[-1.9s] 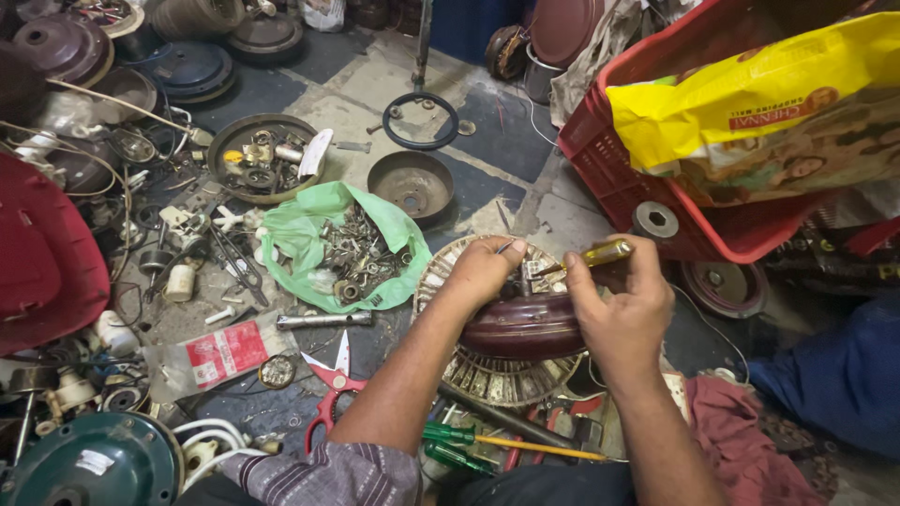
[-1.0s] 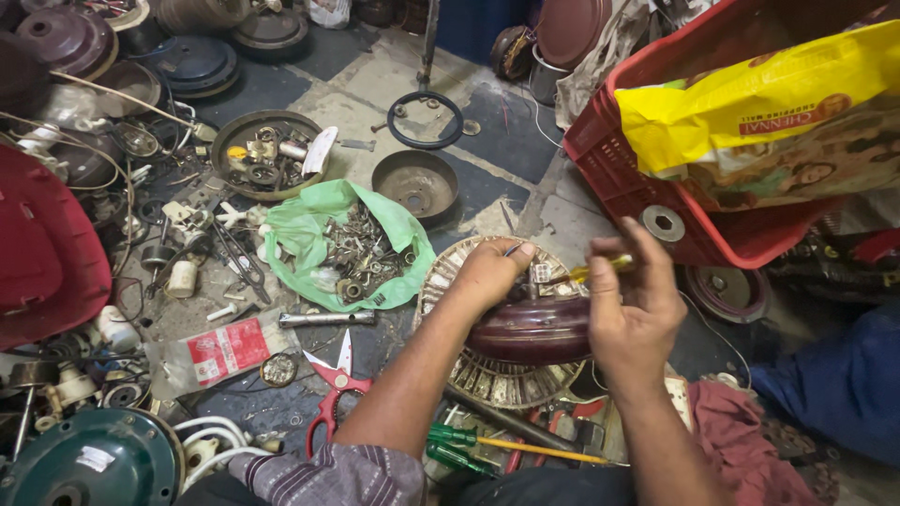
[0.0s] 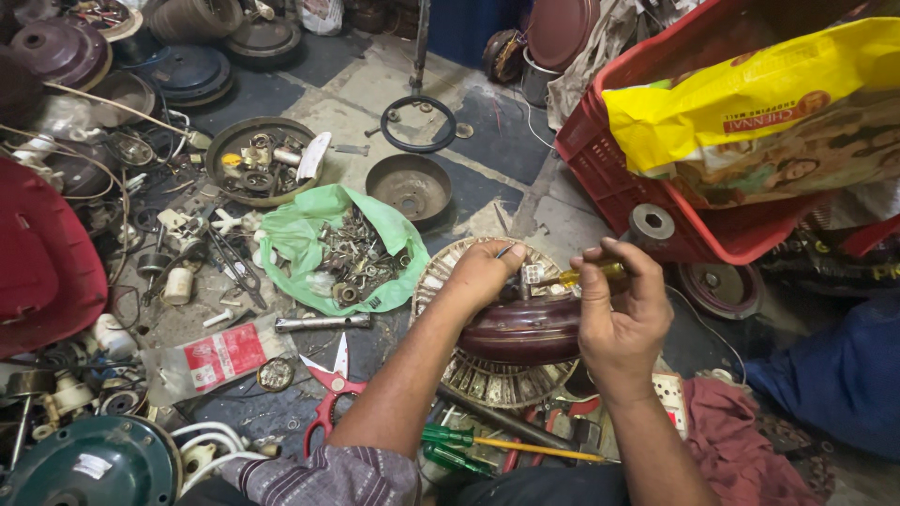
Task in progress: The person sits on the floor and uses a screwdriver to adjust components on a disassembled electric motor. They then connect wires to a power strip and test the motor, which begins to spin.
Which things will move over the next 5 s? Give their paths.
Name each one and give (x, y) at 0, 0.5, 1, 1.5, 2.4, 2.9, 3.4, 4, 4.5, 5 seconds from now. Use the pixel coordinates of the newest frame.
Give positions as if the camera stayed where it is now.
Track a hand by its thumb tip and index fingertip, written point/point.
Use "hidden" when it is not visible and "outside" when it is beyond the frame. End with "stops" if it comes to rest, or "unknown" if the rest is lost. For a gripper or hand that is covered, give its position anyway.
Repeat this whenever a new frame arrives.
maroon fan motor: (523, 327) (521, 326) (521, 326) (519, 326) (517, 326) (522, 327) (523, 328) (503, 291) (534, 332) (542, 340)
yellow-handled tester screwdriver: (582, 274) (578, 270) (571, 266) (568, 264) (570, 266) (570, 278) (581, 299) (596, 238) hidden hidden
left hand: (524, 248)/(526, 255) (522, 247)/(522, 253) (523, 246)/(523, 253) (522, 248)/(521, 254) (521, 247)/(514, 242) (509, 293)/(500, 252) (504, 291)/(500, 260) (481, 250)/(489, 230) (504, 281)/(523, 255) (506, 286)/(512, 269)
right hand: (586, 269)/(606, 244) (578, 262)/(603, 240) (565, 268)/(579, 234) (571, 266)/(587, 224) (574, 260)/(603, 226) (573, 275)/(596, 238) (589, 303)/(623, 271) (586, 239)/(611, 206) (585, 296)/(560, 294) (619, 295)/(611, 299)

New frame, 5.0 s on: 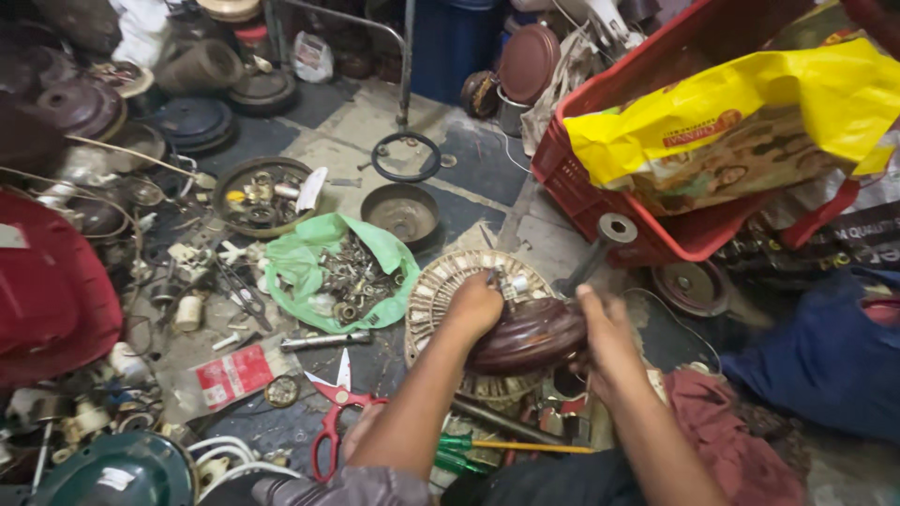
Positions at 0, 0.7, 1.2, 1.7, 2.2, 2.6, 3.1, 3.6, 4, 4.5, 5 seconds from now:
maroon fan motor: (526, 335) (523, 308) (514, 298) (512, 298) (507, 297) stops
yellow-handled tester screwdriver: hidden (589, 240) (563, 228) (560, 230) (559, 229) (562, 231) (562, 232) (558, 233) (541, 237) (523, 237) (526, 235)
left hand: (492, 289)/(496, 275) (488, 278)/(492, 272) (487, 261)/(485, 249) (487, 267)/(483, 259) stops
right hand: (587, 288)/(583, 294) (575, 228)/(576, 249) (544, 223)/(544, 235) (541, 224)/(541, 235) (542, 224)/(541, 234) (544, 224)/(542, 234) (543, 225)/(542, 236) (539, 228)/(538, 236) (521, 238)/(518, 241) (509, 243)/(505, 243) (514, 239)/(507, 236)

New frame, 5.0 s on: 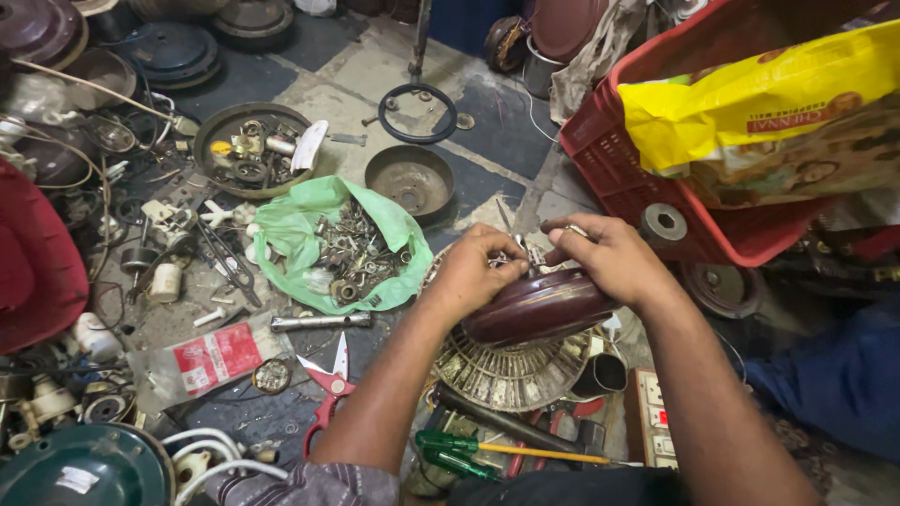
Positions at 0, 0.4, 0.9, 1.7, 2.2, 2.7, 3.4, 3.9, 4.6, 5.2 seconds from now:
maroon fan motor: (539, 304) (538, 308) (536, 309) (538, 318) (536, 317) (538, 321) (535, 316) (537, 322) (527, 322) (527, 325)
yellow-handled tester screwdriver: (574, 233) (576, 237) (577, 238) (582, 247) (579, 247) (584, 251) (605, 216) (587, 239) (567, 235) (570, 243)
left hand: (524, 267)/(520, 256) (520, 277)/(523, 264) (521, 271)/(519, 262) (524, 280)/(525, 268) (521, 276)/(520, 269) (528, 284)/(544, 252) (523, 280)/(532, 250) stops
right hand: (559, 238)/(548, 231) (560, 242)/(547, 236) (559, 244)/(547, 235) (563, 254)/(552, 241) (561, 257)/(550, 243) (563, 259)/(550, 241) (600, 218)/(636, 169) (582, 242)/(615, 183) (556, 241)/(575, 184) (574, 238)/(586, 195)

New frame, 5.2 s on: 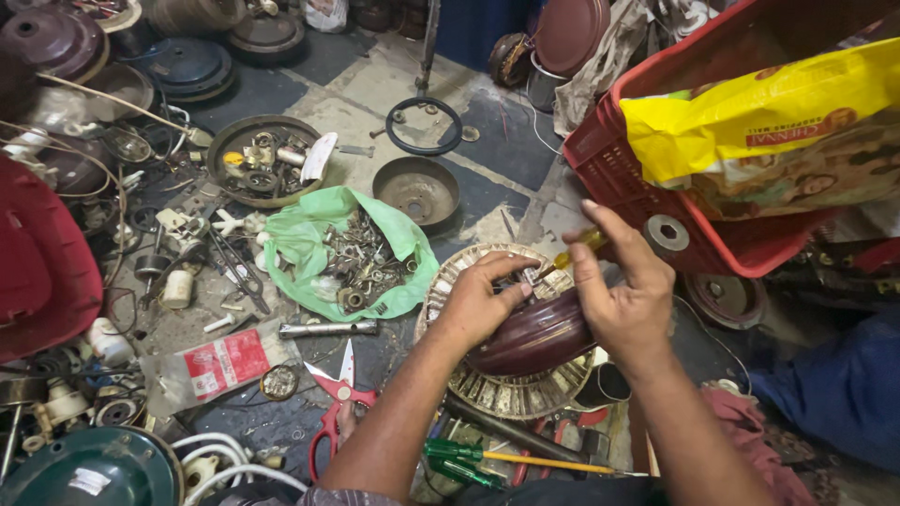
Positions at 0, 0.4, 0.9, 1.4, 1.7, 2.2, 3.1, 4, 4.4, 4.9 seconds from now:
maroon fan motor: (532, 332) (533, 331) (531, 330) (531, 332) (531, 331) (530, 331) (531, 333) (531, 336) (543, 338) (564, 351)
yellow-handled tester screwdriver: (574, 252) (570, 255) (570, 253) (569, 254) (569, 256) (567, 253) (573, 260) (573, 262) (593, 261) (664, 296)
left hand: (532, 291)/(539, 261) (530, 291)/(538, 262) (529, 289)/(536, 262) (528, 291)/(535, 263) (527, 290)/(534, 262) (525, 291)/(531, 260) (528, 291)/(534, 263) (528, 297)/(538, 264) (517, 295)/(540, 267) (514, 298)/(508, 284)
right hand: (577, 247)/(589, 206) (575, 249)/(586, 211) (573, 242)/(585, 205) (577, 249)/(587, 208) (573, 246)/(585, 210) (570, 248)/(584, 209) (567, 261)/(584, 223) (569, 268)/(593, 226) (591, 268)/(625, 214) (669, 291)/(730, 272)

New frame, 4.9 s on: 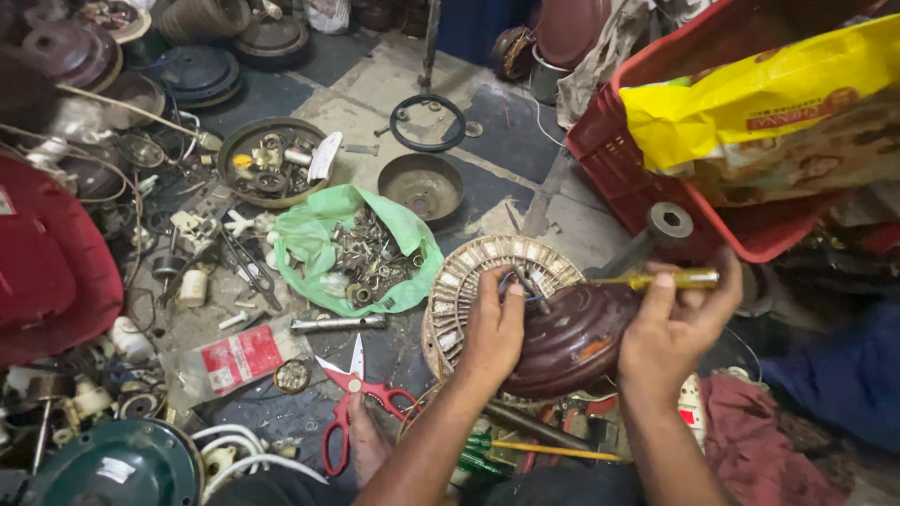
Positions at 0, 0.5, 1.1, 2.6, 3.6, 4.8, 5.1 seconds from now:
maroon fan motor: (565, 337) (584, 370) (575, 369) (590, 380) (586, 377) (590, 391) (582, 392)
yellow-handled tester screwdriver: (661, 280) (643, 355) (642, 359) (647, 404) (641, 404) (650, 423) (628, 409)
left hand: (515, 287)/(510, 274) (564, 330)/(557, 289) (588, 379)/(580, 360) (606, 408)/(622, 389) (593, 403)/(605, 385) (579, 393)/(589, 382) (574, 395)/(582, 382)
right hand: (666, 275)/(726, 254) (657, 360)/(691, 356) (666, 383)/(668, 377) (617, 397)/(615, 392) (610, 399)/(610, 394) (625, 410)/(633, 382) (601, 394)/(618, 368)

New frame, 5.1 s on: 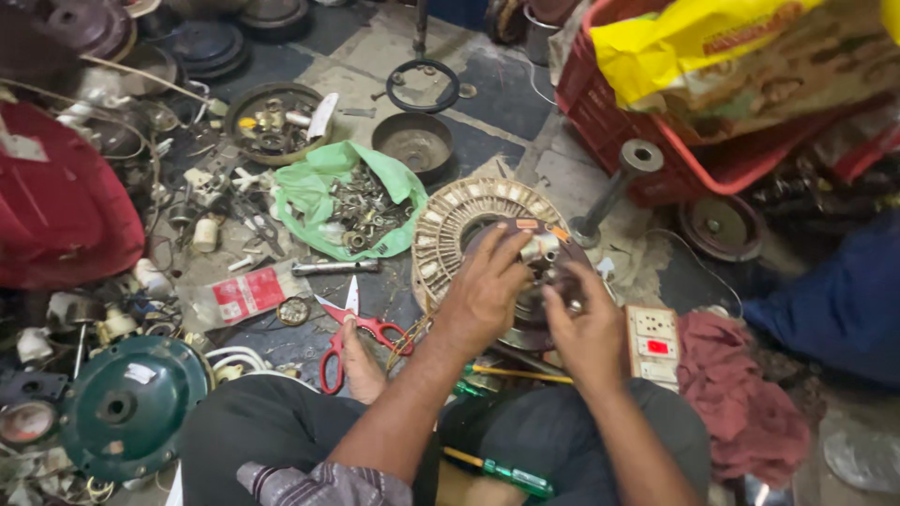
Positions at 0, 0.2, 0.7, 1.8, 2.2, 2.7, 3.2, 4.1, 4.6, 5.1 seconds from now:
yellow-handled tester screwdriver: (574, 302) (584, 297) (584, 298) (639, 331) (570, 321) (568, 319) (569, 319) (573, 320) (570, 317) (571, 312)
left hand: (521, 285)/(527, 272) (519, 282)/(520, 275) (524, 279)/(521, 274) (532, 283)/(533, 270) (535, 283)/(537, 266) (533, 283)/(535, 268) (534, 282)/(535, 269) (533, 281)/(535, 268) (533, 283)/(534, 267) (541, 278)/(536, 268)
right hand: (550, 291)/(566, 267) (558, 285)/(563, 271) (556, 282)/(560, 273) (667, 332)/(649, 310) (573, 331)/(570, 308) (575, 327)/(567, 305) (577, 325)/(568, 306) stops

